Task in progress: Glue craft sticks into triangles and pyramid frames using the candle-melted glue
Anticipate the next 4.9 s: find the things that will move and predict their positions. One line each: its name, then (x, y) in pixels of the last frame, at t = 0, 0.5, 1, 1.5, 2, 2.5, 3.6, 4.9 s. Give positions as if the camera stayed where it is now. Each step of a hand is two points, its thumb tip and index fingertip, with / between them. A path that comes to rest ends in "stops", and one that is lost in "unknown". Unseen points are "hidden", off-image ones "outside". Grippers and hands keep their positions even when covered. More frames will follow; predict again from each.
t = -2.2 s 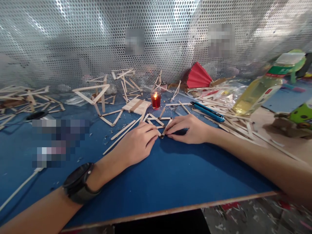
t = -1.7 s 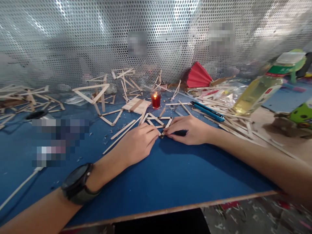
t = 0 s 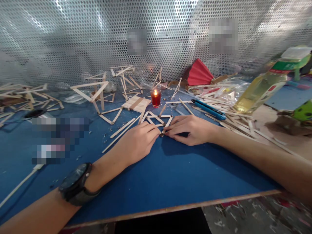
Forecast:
right hand: (172, 136)/(167, 141) (172, 136)/(167, 140) (172, 137)/(167, 140) (173, 137)/(169, 140) (170, 132)/(165, 132) (172, 137)/(167, 139) (172, 137)/(166, 138) (173, 137)/(165, 138)

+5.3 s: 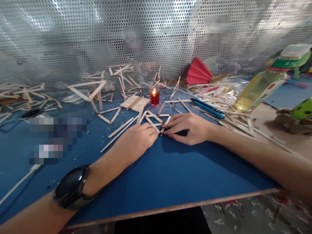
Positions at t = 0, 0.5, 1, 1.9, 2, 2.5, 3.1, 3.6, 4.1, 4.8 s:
long wooden craft stick: (186, 107) (186, 107) (186, 107) (186, 107) (186, 107) (186, 106) (195, 101) (195, 105) (183, 131) (184, 132)
right hand: (172, 136)/(164, 139) (172, 136)/(164, 139) (173, 134)/(167, 137) (175, 123)/(169, 124) (175, 123)/(169, 124) (186, 109)/(187, 109) (188, 97)/(192, 109) (189, 98)/(203, 111) (178, 132)/(177, 133) (178, 134)/(175, 132)

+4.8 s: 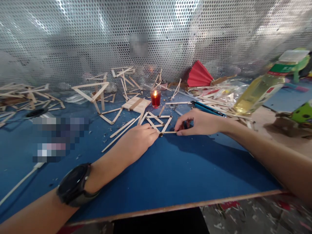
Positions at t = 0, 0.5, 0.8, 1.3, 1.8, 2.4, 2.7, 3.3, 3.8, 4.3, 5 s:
right hand: (178, 135)/(176, 134) (178, 136)/(173, 133) (176, 135)/(172, 136) (175, 136)/(173, 136) (174, 136)/(172, 137) (173, 134)/(173, 136) (174, 133)/(173, 134) (172, 133)/(169, 134) (172, 134)/(169, 136) (171, 134)/(168, 136) (171, 135)/(166, 136)

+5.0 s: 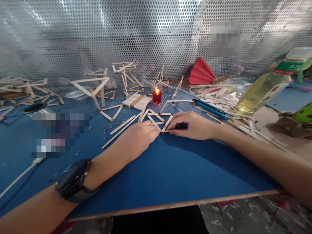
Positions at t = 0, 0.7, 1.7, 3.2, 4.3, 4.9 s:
right hand: (171, 133)/(167, 133) (171, 133)/(167, 134) (171, 132)/(167, 134) (171, 131)/(168, 133) (173, 131)/(171, 132) (175, 132)/(174, 132)

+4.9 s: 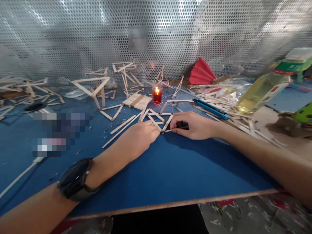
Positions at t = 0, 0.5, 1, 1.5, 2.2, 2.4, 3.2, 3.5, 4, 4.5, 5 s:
long wooden craft stick: (183, 127) (186, 120) (189, 117) (188, 119) (200, 117) stops
left hand: (152, 135)/(157, 136) (152, 135)/(159, 137) (152, 134)/(159, 136) (151, 133)/(161, 135) (151, 134)/(161, 135) (153, 133)/(162, 134) (153, 133)/(163, 133) (152, 133)/(162, 134) (151, 133)/(160, 136) (151, 133)/(159, 138) (151, 134)/(158, 137)
right hand: (175, 131)/(174, 132) (177, 122)/(176, 122) (179, 116)/(181, 119) (176, 121)/(177, 121) (174, 123)/(166, 121) (174, 122)/(167, 122) (173, 122)/(165, 107) (175, 125)/(164, 113) (172, 132)/(165, 132) (172, 134)/(164, 135) (172, 135)/(164, 136)

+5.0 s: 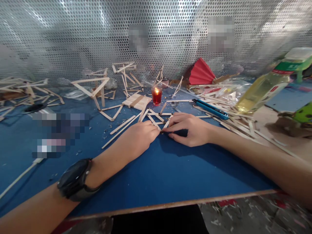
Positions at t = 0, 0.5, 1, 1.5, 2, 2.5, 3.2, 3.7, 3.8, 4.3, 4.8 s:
right hand: (171, 135)/(163, 136) (171, 135)/(163, 136) (171, 136)/(163, 134) (173, 134)/(167, 137) (173, 135)/(169, 138) (171, 137)/(165, 138) (172, 137)/(163, 137) (169, 128)/(161, 124) (168, 126)/(163, 121) (171, 120)/(174, 121) (172, 113)/(172, 115)

